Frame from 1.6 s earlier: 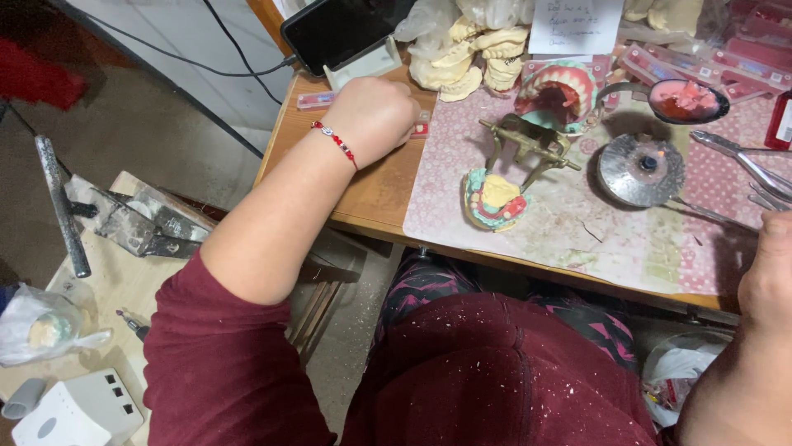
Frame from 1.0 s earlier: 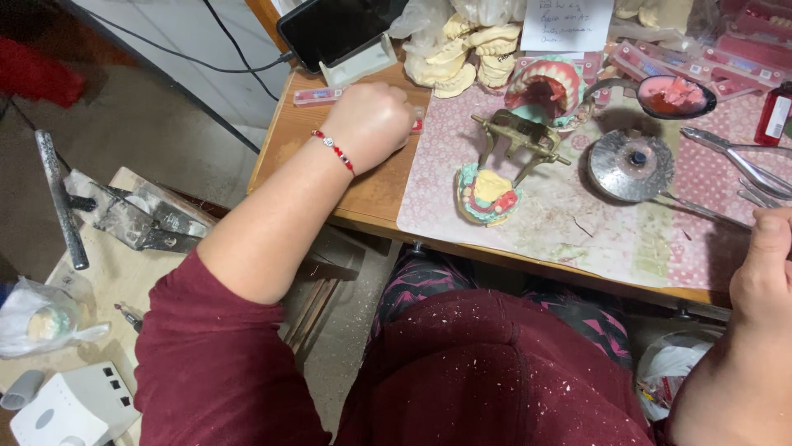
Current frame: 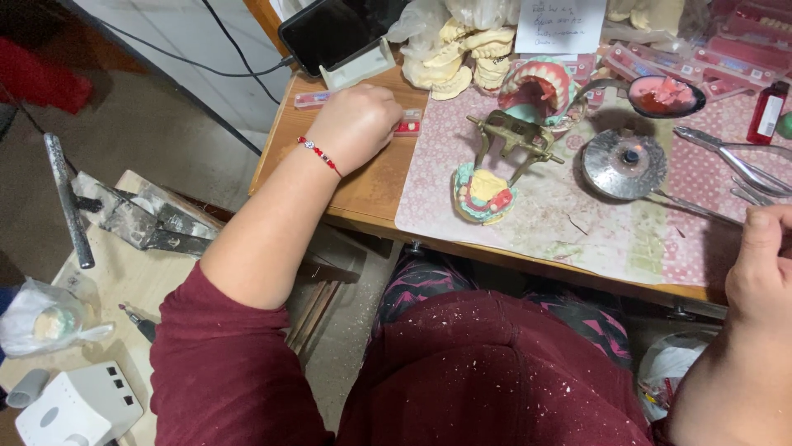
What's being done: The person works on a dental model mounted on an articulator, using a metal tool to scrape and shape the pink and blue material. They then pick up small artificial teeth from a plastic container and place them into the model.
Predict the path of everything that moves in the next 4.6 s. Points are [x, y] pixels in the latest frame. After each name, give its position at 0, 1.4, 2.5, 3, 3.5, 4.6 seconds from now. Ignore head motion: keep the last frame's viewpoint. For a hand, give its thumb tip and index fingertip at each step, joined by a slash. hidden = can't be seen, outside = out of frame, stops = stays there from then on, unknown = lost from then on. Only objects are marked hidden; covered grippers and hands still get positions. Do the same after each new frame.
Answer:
small ivory artificial tooth: hidden [547, 222] [556, 240] [543, 226] [536, 193] [550, 204]
left hand: [385, 121]/[383, 127] [548, 229]/[552, 203] [562, 243]/[561, 229] [543, 231]/[542, 215] [531, 200]/[540, 181] [541, 206]/[505, 194]
right hand: [765, 212]/[749, 222] [551, 224]/[548, 235] [562, 235]/[559, 240] [630, 219]/[615, 225] [724, 90]/[698, 71] [547, 211]/[551, 195]

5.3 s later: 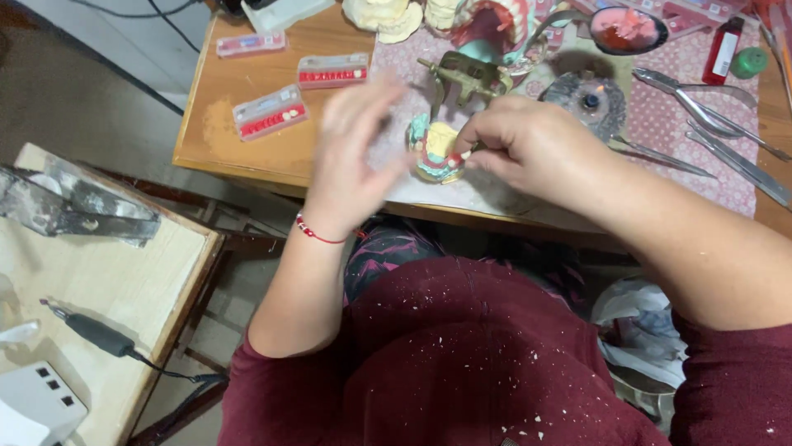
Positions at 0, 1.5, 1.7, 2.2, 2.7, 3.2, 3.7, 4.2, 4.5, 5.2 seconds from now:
small ivory artificial tooth: [465, 155] [451, 166] [452, 167] [451, 167] [450, 167] [456, 161] [450, 165] [455, 159] stops
left hand: [419, 158]/[408, 90] [452, 193]/[434, 101] [451, 193]/[434, 99] [450, 195]/[432, 97] [449, 195]/[431, 93] [449, 196]/[432, 92] [454, 197]/[432, 90] [422, 186]/[399, 103] [260, 118]/[267, 102] [297, 119]/[296, 113]
right hand: [468, 166]/[463, 150] [463, 164]/[449, 153] [461, 164]/[446, 157] [461, 165]/[447, 161] [468, 169]/[450, 158] [462, 168]/[451, 156] [465, 168]/[450, 156] [471, 173]/[449, 139] [485, 149]/[457, 119] [470, 155]/[460, 130]

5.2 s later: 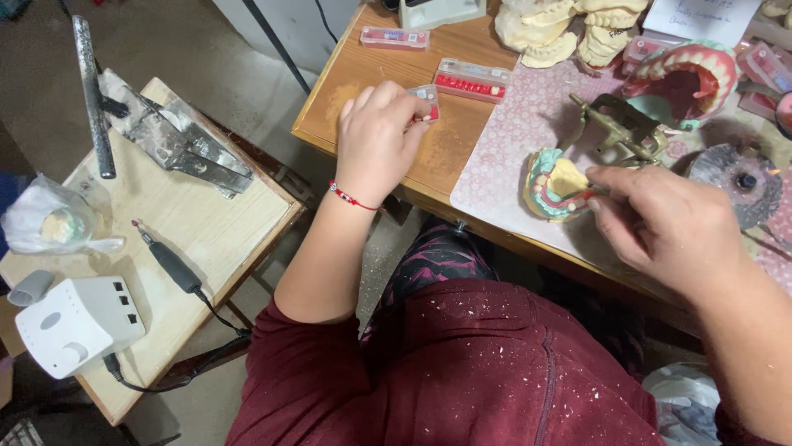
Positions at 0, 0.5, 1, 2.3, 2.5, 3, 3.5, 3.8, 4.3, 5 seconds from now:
small ivory artificial tooth: [427, 118] [435, 114] [605, 224] [658, 255] [655, 251] [648, 254] [641, 257] [637, 263] [638, 260] hidden
left hand: [424, 123]/[426, 116] [426, 119]/[426, 119] [639, 227]/[628, 224] [684, 265]/[699, 256] [686, 260]/[698, 254] [700, 268]/[697, 266] [672, 264]/[683, 262] [670, 274]/[683, 269] [669, 272]/[684, 270] [673, 279]/[687, 278]
right hand: [597, 204]/[596, 176] [608, 204]/[601, 186] [617, 224]/[592, 218] [677, 264]/[684, 264] [679, 265]/[673, 262] [664, 263]/[652, 261] [661, 267]/[652, 269] [647, 269]/[648, 267] [647, 270]/[646, 265] [645, 272]/[640, 269]

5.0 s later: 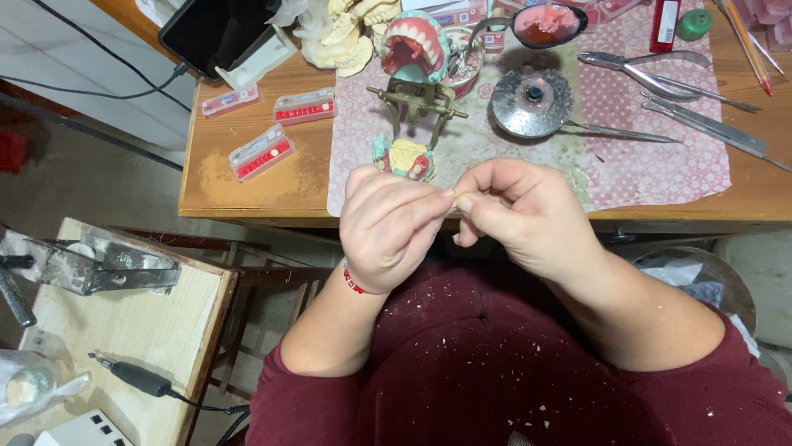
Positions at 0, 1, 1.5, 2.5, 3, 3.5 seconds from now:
small ivory artificial tooth: hidden [433, 205] [403, 191] [435, 193] [466, 199] [470, 220]
left hand: [444, 204]/[453, 198] [436, 206]/[433, 196] [401, 196]/[405, 189] [434, 199]/[432, 191] [457, 206]/[461, 193] [468, 225]/[461, 213]
right hand: [460, 204]/[455, 204] [519, 172]/[512, 183] outside [554, 85]/[553, 107] [473, 193]/[468, 204] [479, 214]/[470, 214]

